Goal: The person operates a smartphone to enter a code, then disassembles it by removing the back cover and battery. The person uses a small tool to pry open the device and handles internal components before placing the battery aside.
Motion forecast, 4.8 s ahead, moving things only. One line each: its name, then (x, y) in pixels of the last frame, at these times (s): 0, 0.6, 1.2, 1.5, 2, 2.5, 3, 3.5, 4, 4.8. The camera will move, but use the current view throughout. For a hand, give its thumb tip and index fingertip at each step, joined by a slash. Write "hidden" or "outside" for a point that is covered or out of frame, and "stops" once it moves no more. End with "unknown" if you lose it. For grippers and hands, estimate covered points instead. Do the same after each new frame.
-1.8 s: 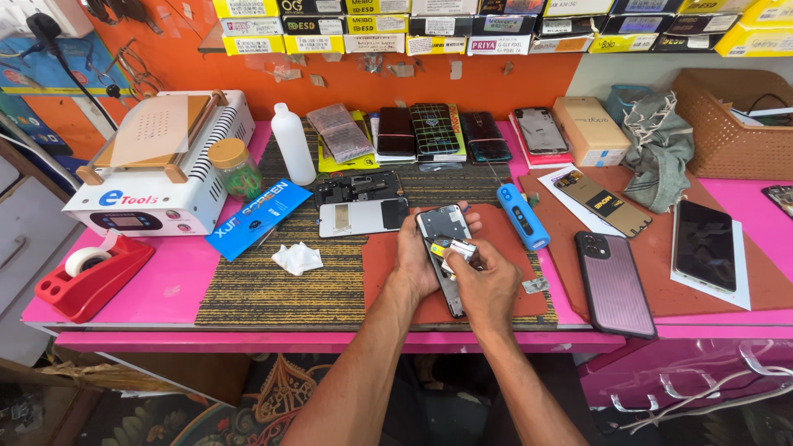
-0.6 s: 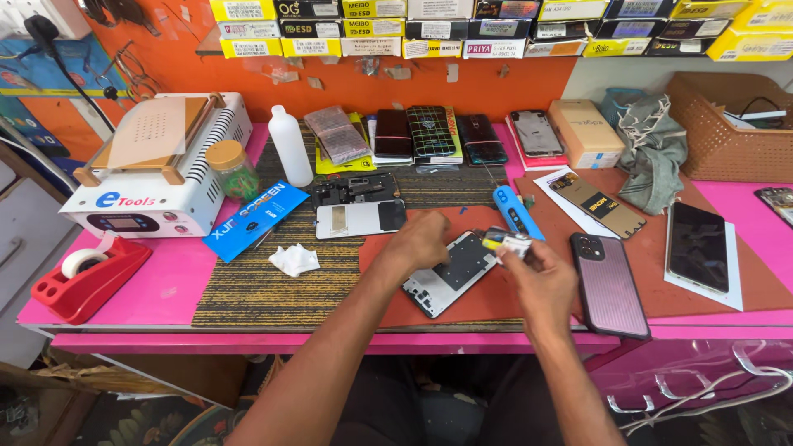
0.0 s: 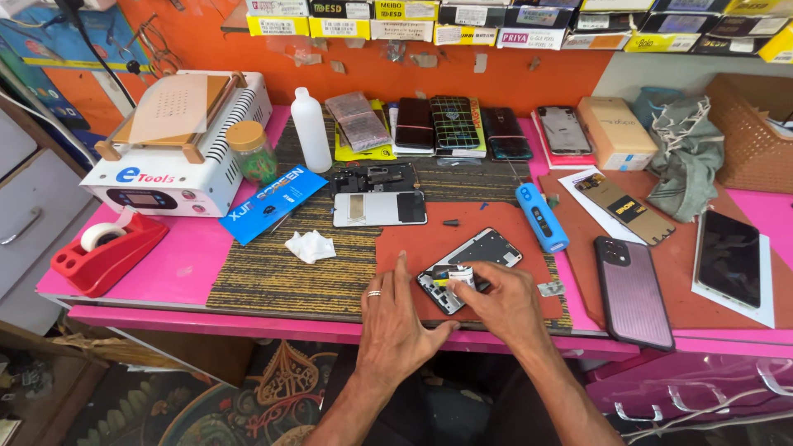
glue tube with yellow label: (452, 276) (439, 282) (440, 278) (441, 276) (448, 271) (453, 267) (460, 262) (467, 257) (473, 253) (478, 250)
right hand: (453, 284)/(462, 264) (439, 288)/(447, 268) (439, 285)/(446, 267) (441, 284)/(449, 265) (450, 276)/(456, 259) (454, 273)/(461, 256) (463, 267)/(469, 251) (468, 264)/(477, 250) (474, 259)/(483, 247) (479, 255)/(491, 247)

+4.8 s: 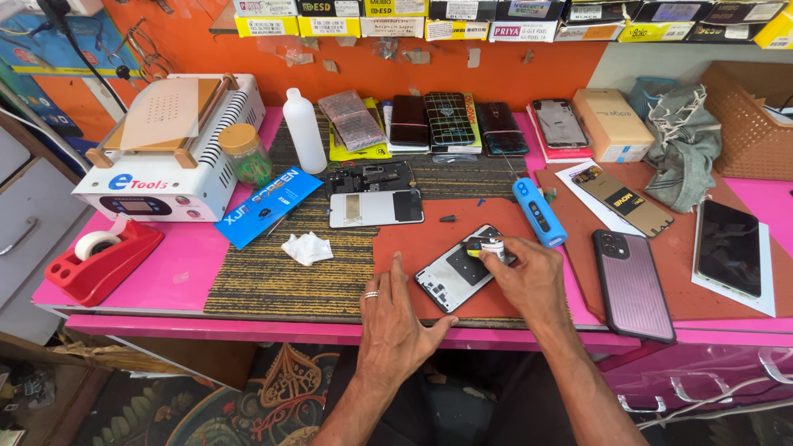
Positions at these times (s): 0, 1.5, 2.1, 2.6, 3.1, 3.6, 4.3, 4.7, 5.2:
glue tube with yellow label: (484, 248) (562, 225) (459, 250) (436, 248) (437, 251) (440, 259) (446, 271) (448, 274) (534, 271)
left hand: (452, 324)/(393, 255) (450, 310)/(398, 237) (411, 283)/(381, 217) (376, 249)/(377, 233) (375, 247)/(379, 234) (375, 247)/(378, 234) (373, 247)/(377, 235) (374, 247)/(377, 234) (386, 247)/(385, 235)
right hand: (486, 253)/(498, 244) (568, 228)/(566, 222) (460, 257)/(460, 241) (437, 251)/(441, 234) (438, 254)/(442, 239) (441, 261)/(444, 244) (448, 272)/(446, 255) (453, 277)/(448, 257) (537, 273)/(532, 256)

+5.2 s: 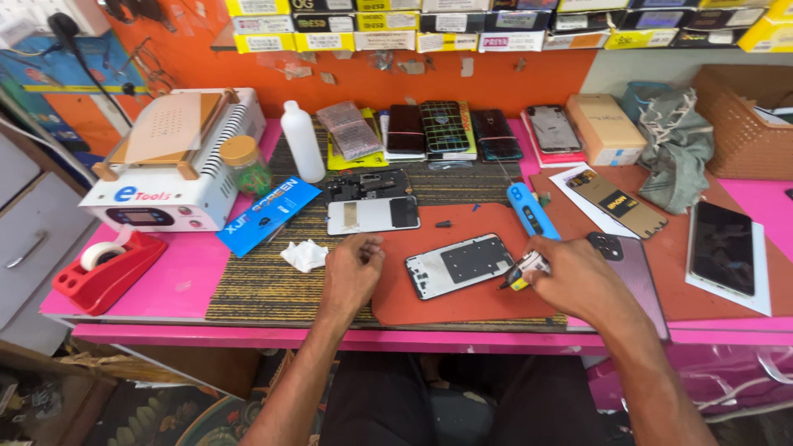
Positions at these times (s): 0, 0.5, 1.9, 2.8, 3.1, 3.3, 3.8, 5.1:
glue tube with yellow label: (525, 271) (554, 257) (541, 255) (439, 273) (436, 275) (434, 274) (436, 271) (464, 262)
left hand: (380, 251)/(380, 240) (475, 271)/(461, 240) (430, 310)/(390, 265) (372, 242)/(377, 235) (373, 247)/(380, 238) stops
right hand: (528, 272)/(523, 256) (557, 262)/(573, 253) (540, 259)/(553, 240) (439, 280)/(447, 263) (435, 281)/(442, 264) (434, 281)/(442, 264) (437, 280)/(444, 263) (463, 265)/(473, 254)

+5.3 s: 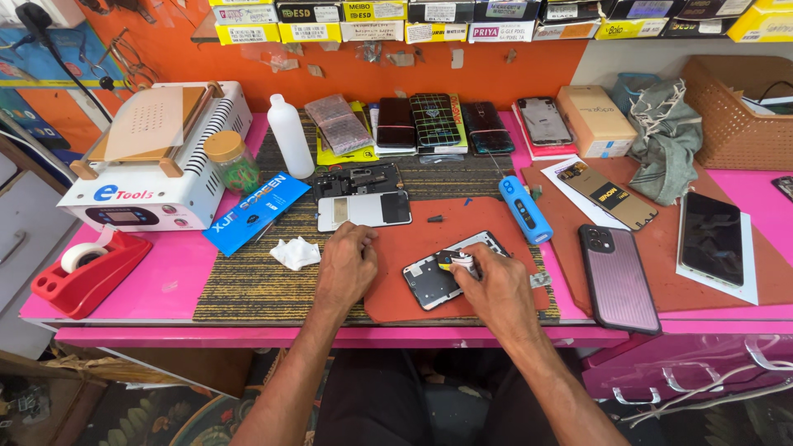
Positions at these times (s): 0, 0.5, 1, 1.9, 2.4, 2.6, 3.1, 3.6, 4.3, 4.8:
glue tube with yellow label: (455, 260) (475, 252) (492, 245) (514, 229) (547, 231) (571, 237) (556, 239) (536, 238) (518, 247) (516, 247)
small black nozzle cap: (435, 219) (435, 219) (435, 219) (435, 219) (435, 219) (435, 219) (435, 219) (451, 211) (485, 238) (484, 238)
left hand: (365, 248)/(372, 237) (364, 248)/(371, 238) (364, 248)/(372, 238) (365, 249)/(373, 238) (379, 251)/(382, 244) (368, 262)/(366, 247) (396, 232)/(397, 222) (457, 218)/(456, 211) (468, 222)/(469, 235) (469, 223)/(469, 236)
right hand: (458, 266)/(468, 254) (475, 257)/(487, 246) (491, 248)/(504, 242) (512, 229)/(526, 216) (554, 233)/(557, 224) (583, 243)/(576, 234) (573, 243)/(557, 231) (543, 240)/(533, 231) (526, 244)/(516, 237) (524, 245)/(512, 237)

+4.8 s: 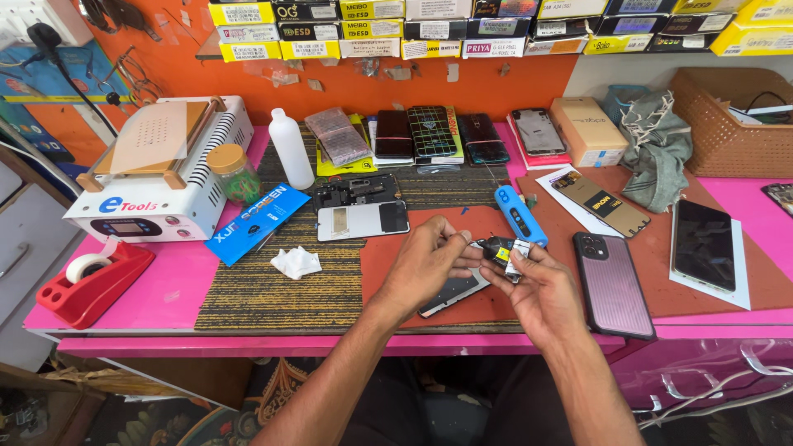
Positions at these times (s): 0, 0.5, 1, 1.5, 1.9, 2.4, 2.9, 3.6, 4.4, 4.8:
silver and black phone frame: (454, 281) (454, 281) (454, 281) (456, 275) (453, 270) (447, 268) (424, 258) (439, 269) stops
glue tube with yellow label: (508, 254) (497, 256) (594, 213) (562, 219) stops
small black nozzle cap: (477, 245) (472, 247) (511, 225) (548, 204) stops
metal razor blade: (530, 287) (530, 287) (530, 287) (530, 287) (532, 287) (520, 269) (469, 240) (431, 226) (420, 222) (423, 240)
left hand: (462, 231)/(463, 244) (467, 235)/(457, 254) (455, 290)/(418, 211) (442, 324)/(406, 245) (424, 306)/(416, 238) (428, 303)/(398, 227) (389, 217)/(419, 204) (411, 228)/(434, 206) stops
right hand: (517, 252)/(505, 244) (496, 265)/(498, 248) (583, 220)/(606, 202) (561, 225)/(570, 208) (545, 287)/(534, 277) (527, 276)/(523, 268) (472, 242)/(469, 231) (433, 228)/(435, 219) (429, 225)/(425, 213) (432, 240)/(427, 229)

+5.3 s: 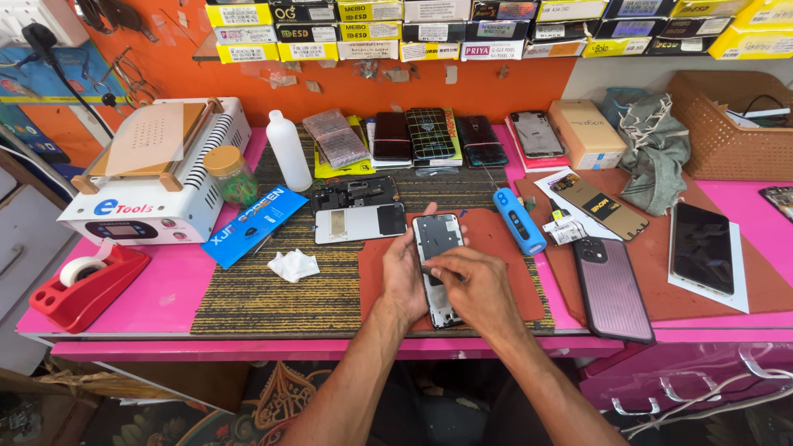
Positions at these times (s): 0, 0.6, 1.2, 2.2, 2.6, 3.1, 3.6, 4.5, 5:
metal razor blade: (428, 270) (435, 304) (439, 323) (517, 266) (516, 295) (546, 299) (511, 315) (515, 317) (542, 294)
left hand: (411, 227)/(435, 204) (410, 227)/(436, 204) (410, 228)/(435, 204) (410, 226)/(437, 204) (408, 227)/(434, 205) (386, 225)/(438, 222) (377, 232)/(423, 213) (355, 230)/(417, 212) (384, 234)/(443, 217)
right hand: (439, 271)/(429, 259) (445, 304)/(436, 294) (445, 320)/(437, 312) (536, 280)/(516, 261) (535, 321)/(519, 306) (559, 304)/(552, 294) (517, 319)/(516, 317) (521, 318)/(516, 312) (548, 295)/(544, 290)

